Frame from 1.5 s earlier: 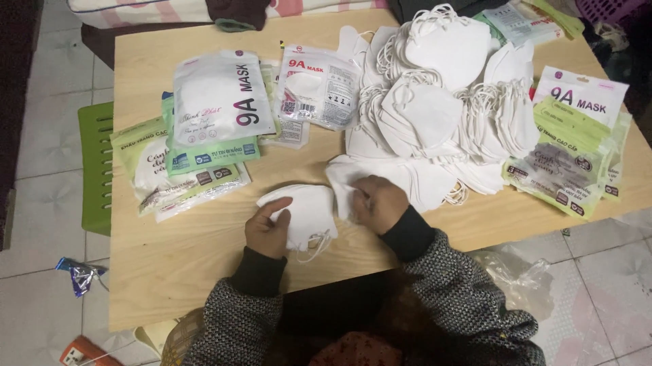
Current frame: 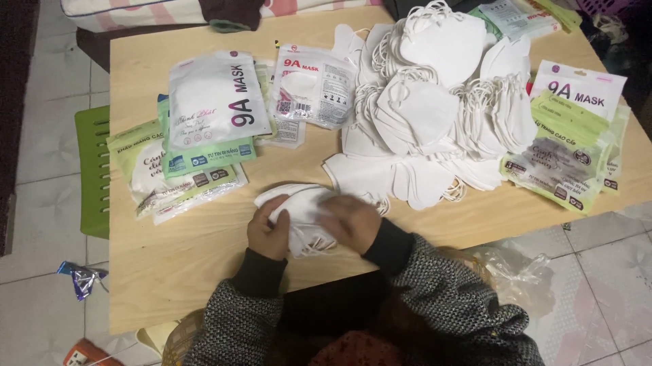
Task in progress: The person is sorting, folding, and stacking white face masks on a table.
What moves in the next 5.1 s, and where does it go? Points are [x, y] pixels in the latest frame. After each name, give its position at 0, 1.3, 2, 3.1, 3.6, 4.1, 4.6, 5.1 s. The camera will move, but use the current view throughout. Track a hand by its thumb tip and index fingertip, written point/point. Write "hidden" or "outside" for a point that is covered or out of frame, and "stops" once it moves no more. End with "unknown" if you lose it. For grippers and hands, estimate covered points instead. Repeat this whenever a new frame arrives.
stack of white face masks: [300, 217] [301, 214] [300, 215] [287, 210] [286, 212] [291, 215] [290, 210] [309, 216]
white face mask: [357, 174] [350, 176] [341, 183] hidden hidden hidden hidden hidden
white face mask: hidden hidden hidden [343, 180] [343, 179] [291, 202] hidden hidden
left hand: [284, 213]/[287, 199] [281, 215]/[285, 199] [280, 205]/[284, 200] [264, 211]/[269, 197] [267, 211]/[270, 199] [281, 205]/[280, 201] [259, 208]/[254, 200] [261, 200]/[282, 202]
right hand: [317, 221]/[314, 205] [349, 203]/[352, 188] [363, 190]/[355, 189] [350, 202]/[350, 198] [341, 213]/[337, 200] [325, 218]/[322, 205] [337, 203]/[326, 179] [326, 225]/[323, 196]

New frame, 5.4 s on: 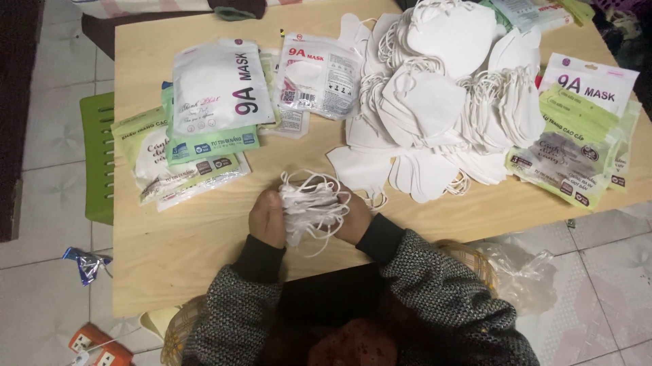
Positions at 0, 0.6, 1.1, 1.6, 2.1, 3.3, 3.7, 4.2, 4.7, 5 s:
left hand: [268, 193]/[288, 192] [273, 197]/[278, 176] [299, 205]/[298, 198] [280, 188]/[296, 196] [285, 190]/[302, 191] [283, 197]/[300, 198] stops
right hand: [315, 220]/[321, 188] [320, 230]/[322, 206] [336, 196]/[332, 173] [340, 199]/[339, 163] [336, 208]/[332, 189] [328, 231]/[323, 186] [332, 213]/[323, 191] [333, 210]/[327, 178] [331, 213]/[325, 186] [332, 217]/[328, 185]

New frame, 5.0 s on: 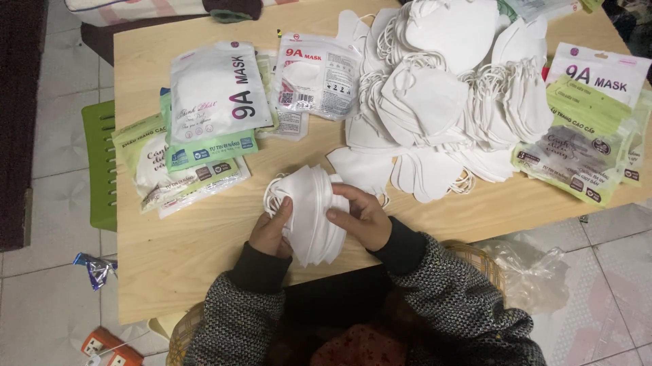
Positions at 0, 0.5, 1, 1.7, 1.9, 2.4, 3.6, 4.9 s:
stack of white face masks: [309, 215] [309, 215] [309, 216] [311, 216] [311, 217] [312, 217] [272, 187] [267, 191]
green plastic mask pouch: [574, 140] [574, 140] [574, 140] [574, 140] [574, 140] [574, 140] [588, 134] [333, 182]
left hand: [285, 199]/[299, 196] [286, 197]/[301, 194] [285, 198]/[302, 197] [288, 200]/[301, 199] [286, 201]/[301, 200] [290, 202]/[301, 198] [267, 204]/[256, 195] [256, 216]/[252, 208]
right hand: [329, 218]/[325, 186] [323, 225]/[322, 190] [327, 219]/[326, 178] [334, 206]/[328, 177] [334, 201]/[326, 174] [334, 202]/[326, 182] [541, 174]/[570, 151] [296, 214]/[293, 193]

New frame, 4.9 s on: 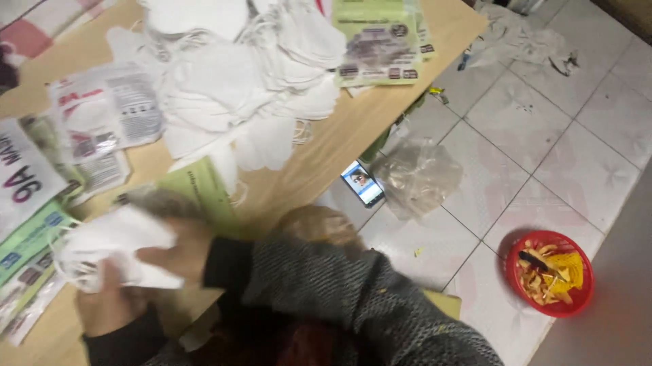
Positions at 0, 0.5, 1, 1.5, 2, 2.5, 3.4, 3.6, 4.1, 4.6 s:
stack of white face masks: [117, 247] [98, 264] [95, 272] [142, 225] [175, 215] [179, 221] [188, 226] [196, 273] [136, 226] [82, 116]
green plastic mask pouch: [183, 201] hidden hidden hidden [81, 258] [45, 264] [179, 237] [205, 270] [124, 213] [79, 108]
right hand: [147, 256]/[146, 234] [141, 270]/[125, 239] [140, 274]/[126, 245] [151, 228]/[158, 217] [191, 212]/[193, 193] [173, 230]/[184, 208] [199, 222]/[194, 207] [215, 200]/[210, 184] [165, 193]/[166, 149] [119, 74]/[140, 48]

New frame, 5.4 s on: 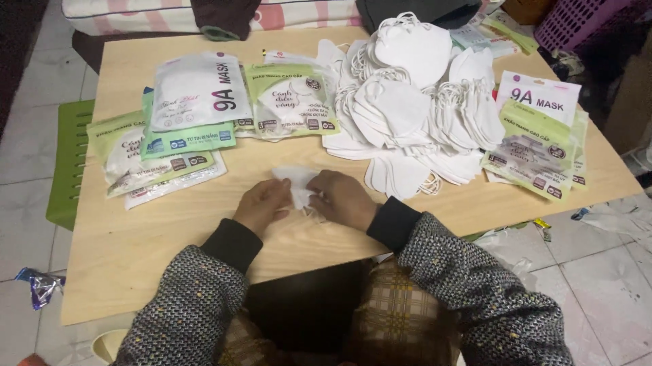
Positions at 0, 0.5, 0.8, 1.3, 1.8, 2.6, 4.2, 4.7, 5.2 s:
small stack of white face masks: [297, 187] [303, 192] [301, 193] [300, 192] [296, 191] [299, 199] hidden hidden [253, 202]
left hand: [287, 184]/[282, 184] [273, 187]/[277, 179] [272, 186]/[268, 169] [276, 188]/[283, 183] [264, 174]/[273, 171] [277, 192]/[285, 180] unknown
right hand: [314, 201]/[313, 189] [325, 180]/[322, 169] [326, 175]/[318, 169] [339, 157]/[333, 152] [331, 164]/[325, 160] [392, 181]/[389, 168] [292, 174]/[287, 171] [416, 296]/[427, 277] [427, 288]/[435, 268]

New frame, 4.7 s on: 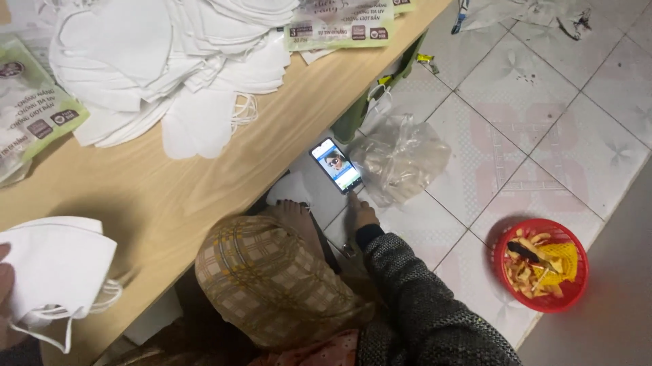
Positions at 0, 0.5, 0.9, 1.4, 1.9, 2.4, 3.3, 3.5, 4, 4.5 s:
small stack of white face masks: hidden [60, 268] [88, 254] [108, 211] [108, 218] [80, 221] [103, 218] [84, 215] [114, 212] [118, 208]
white face mask: hidden hidden hidden [123, 44] [121, 37] [122, 204] hidden hidden hidden hidden
white face mask: hidden hidden hidden hidden hidden [64, 49] [88, 46] [52, 92] [85, 221] hidden
right hand: [349, 217]/[352, 193] [354, 205]/[352, 181] [337, 178]/[332, 170] [198, 73]/[177, 51] [175, 61]/[176, 59] [120, 170]/[104, 170] [159, 67]/[152, 63] [116, 78]/[102, 74] [145, 90]/[120, 66] [158, 77]/[151, 68]

